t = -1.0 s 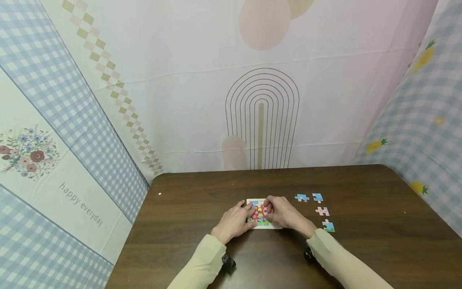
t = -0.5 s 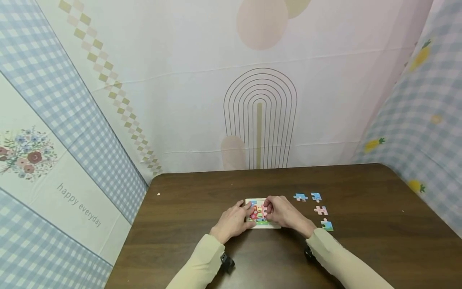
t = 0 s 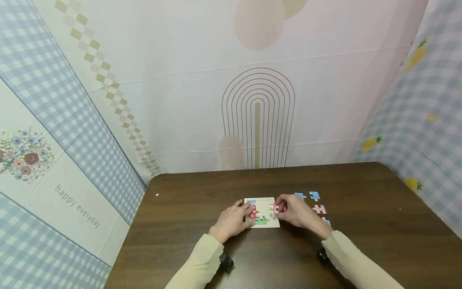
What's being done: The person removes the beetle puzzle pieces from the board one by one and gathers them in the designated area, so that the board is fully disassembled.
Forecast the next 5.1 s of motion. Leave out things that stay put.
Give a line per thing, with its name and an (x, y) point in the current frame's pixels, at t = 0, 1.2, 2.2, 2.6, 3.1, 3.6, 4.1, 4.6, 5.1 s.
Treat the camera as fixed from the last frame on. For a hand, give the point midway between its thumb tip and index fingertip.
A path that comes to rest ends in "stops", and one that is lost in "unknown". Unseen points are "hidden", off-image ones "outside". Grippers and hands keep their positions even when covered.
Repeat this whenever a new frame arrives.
red and yellow puzzle piece: (274, 209) (304, 210) stops
green puzzle piece: (262, 221) (262, 221) (262, 221) (262, 221) (262, 220) (262, 219) (264, 218) (276, 220) (296, 225)
right hand: (278, 211) (307, 213) (269, 219) (266, 223) (265, 220) (267, 222) (268, 220) (279, 222) (298, 228)

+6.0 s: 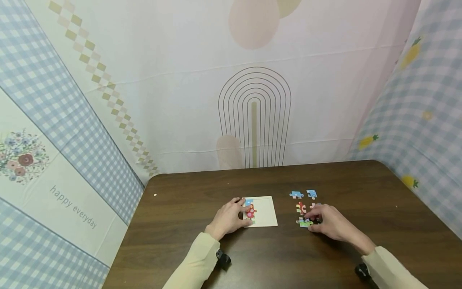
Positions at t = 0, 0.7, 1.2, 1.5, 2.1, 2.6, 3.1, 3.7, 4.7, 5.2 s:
blue corner puzzle piece: (249, 201) (249, 201) (249, 201) (249, 201) (249, 203) (260, 199) (280, 195) (284, 196) stops
right hand: (307, 224) (303, 217) (271, 210) (257, 206) (254, 205) (263, 201) (282, 199) (287, 199) (264, 210) (256, 214)

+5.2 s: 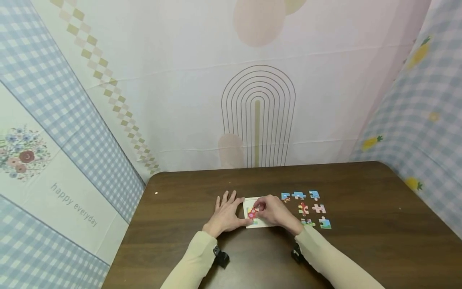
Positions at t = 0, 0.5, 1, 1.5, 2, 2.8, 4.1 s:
red spotted puzzle piece: (253, 212) (252, 212) (252, 212) (252, 212) (257, 208) (290, 208) (289, 209)
right hand: (258, 212) (258, 211) (257, 210) (256, 210) (261, 208) (295, 209) (283, 211)

